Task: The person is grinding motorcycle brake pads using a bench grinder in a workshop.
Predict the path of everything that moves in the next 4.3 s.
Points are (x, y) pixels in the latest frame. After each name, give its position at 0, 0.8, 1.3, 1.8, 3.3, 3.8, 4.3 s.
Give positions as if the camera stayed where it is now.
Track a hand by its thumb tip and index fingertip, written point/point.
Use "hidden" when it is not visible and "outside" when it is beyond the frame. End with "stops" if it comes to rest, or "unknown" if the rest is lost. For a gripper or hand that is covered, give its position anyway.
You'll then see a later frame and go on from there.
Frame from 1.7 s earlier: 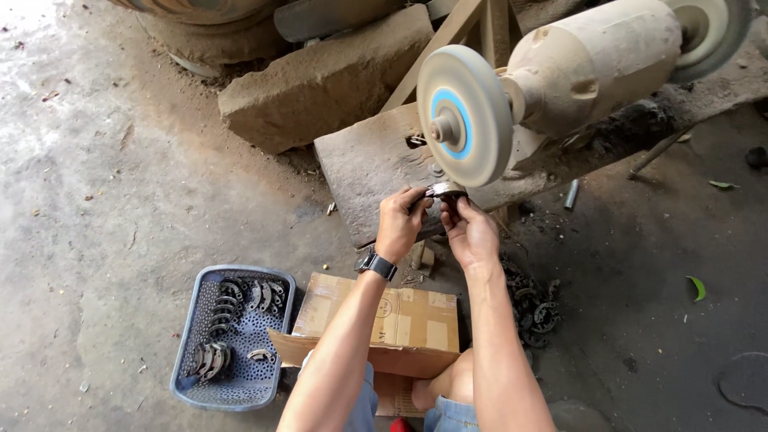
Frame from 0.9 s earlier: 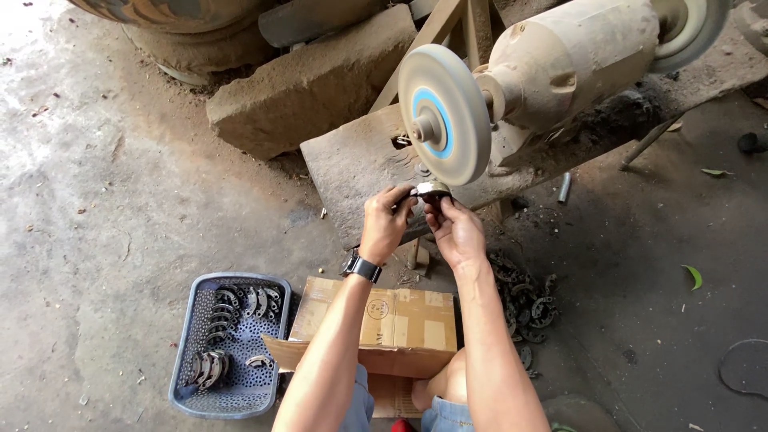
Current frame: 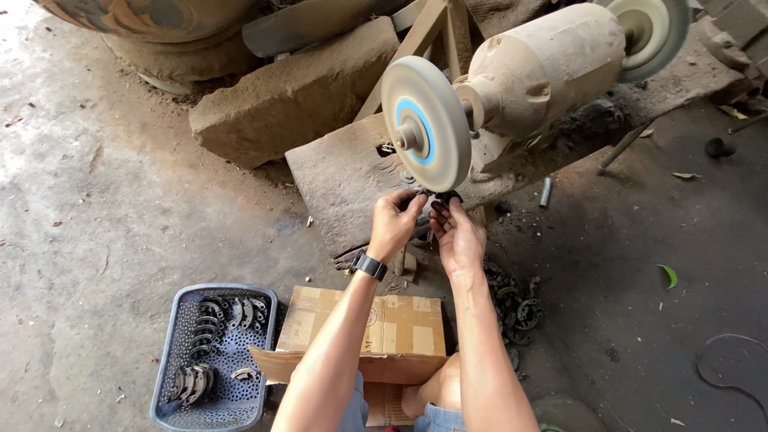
curved metal brake shoe: (437, 196) (413, 191) (423, 191) (425, 190) (408, 184) (406, 185) (414, 187)
left hand: (423, 196)/(421, 192) (406, 212)/(406, 215) (400, 200)/(407, 186) (404, 198)/(412, 186) (394, 204)/(393, 196) (389, 204)/(388, 194) (399, 207)/(396, 197)
right hand: (455, 200)/(445, 200) (427, 190)/(421, 188) (442, 198)/(435, 193) (444, 195)/(439, 189) (425, 189)/(420, 185) (423, 193)/(417, 189) (432, 191)/(424, 189)

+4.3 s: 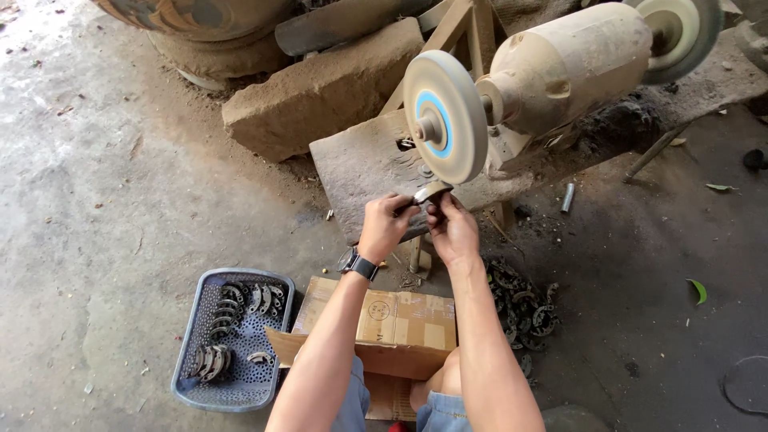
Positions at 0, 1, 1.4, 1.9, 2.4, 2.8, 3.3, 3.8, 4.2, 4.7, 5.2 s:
curved metal brake shoe: (430, 191) (142, 381) (195, 358) (209, 350) (219, 353) stops
curved metal brake shoe: hidden hidden hidden hidden hidden hidden hidden (490, 293) (496, 292) (473, 208) (455, 191)
left hand: (415, 208)/(412, 199) (163, 384)/(159, 380) (214, 359)/(207, 361) (222, 352)/(215, 356) (221, 308)/(211, 310) (406, 274)/(404, 265) (554, 316)/(551, 303) (533, 282)/(532, 264) (506, 266)/(504, 253) (464, 224)/(462, 221) (442, 196)/(441, 189)
right hand: (447, 194)/(440, 192) (141, 376)/(144, 370) (167, 364)/(170, 351) (172, 360)/(179, 346) (237, 283)/(233, 279) (459, 266)/(456, 262) (538, 330)/(537, 334) (477, 298)/(488, 295) (499, 289)/(496, 289) (492, 208)/(484, 206) (473, 190)/(468, 184)

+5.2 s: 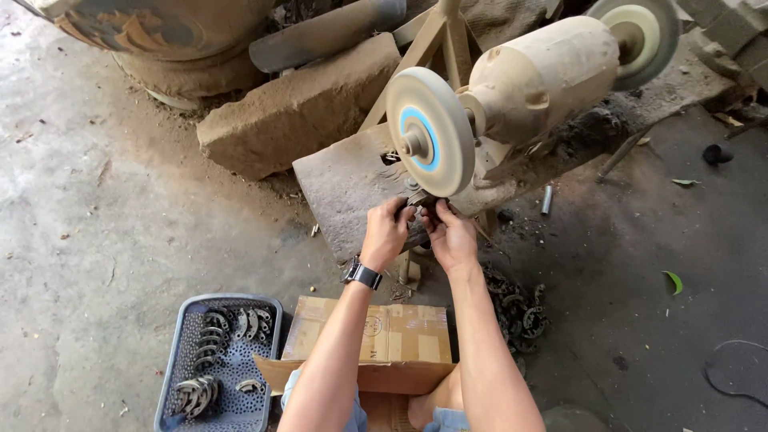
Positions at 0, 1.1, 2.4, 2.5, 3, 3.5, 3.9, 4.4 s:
left hand: (411, 207)/(409, 200) (411, 205)/(408, 197) (407, 213)/(404, 209) (410, 212)/(407, 205) (410, 212)/(406, 204) (405, 218)/(400, 216) (403, 218)/(400, 215) (410, 213)/(405, 203)

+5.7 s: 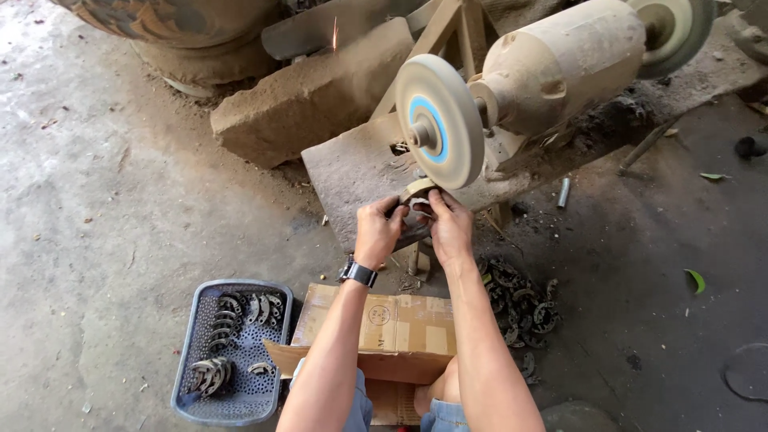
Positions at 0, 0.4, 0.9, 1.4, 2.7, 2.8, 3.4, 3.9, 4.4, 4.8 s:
left hand: (405, 207)/(400, 198) (405, 211)/(403, 204) (406, 207)/(405, 200) (403, 209)/(401, 204) (401, 208)/(398, 202) (401, 208)/(398, 201) (400, 209)/(399, 200) (399, 208)/(394, 198) (416, 198)/(411, 191) (418, 191)/(417, 186)
right hand: (435, 192)/(428, 187) (434, 193)/(428, 189) (433, 191)/(429, 185) (432, 193)/(426, 189) (428, 190)/(422, 187) (430, 191)/(423, 188) (430, 193)/(423, 190) (429, 192)/(421, 190) (449, 198)/(443, 193) (451, 195)/(443, 190)

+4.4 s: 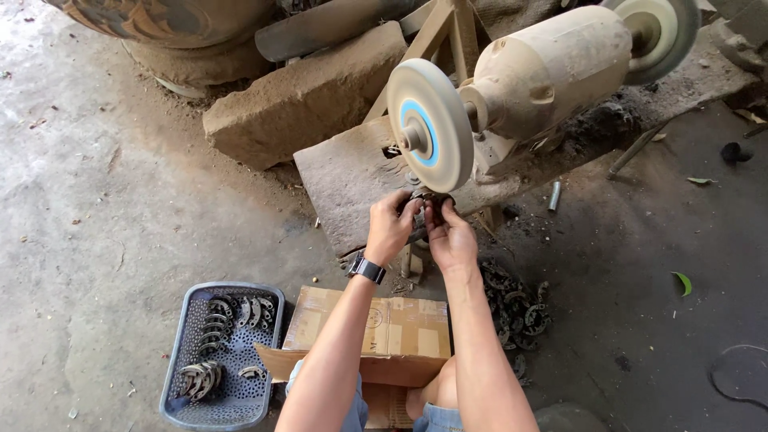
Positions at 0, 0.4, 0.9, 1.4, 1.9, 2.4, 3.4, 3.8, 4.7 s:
left hand: (417, 201)/(412, 194) (419, 194)/(419, 189) (425, 195)/(421, 189) (420, 197)/(418, 188) (426, 197)/(421, 187) (421, 198)/(418, 191) (422, 200)/(419, 192) (430, 197)/(427, 188) (420, 200)/(415, 192)

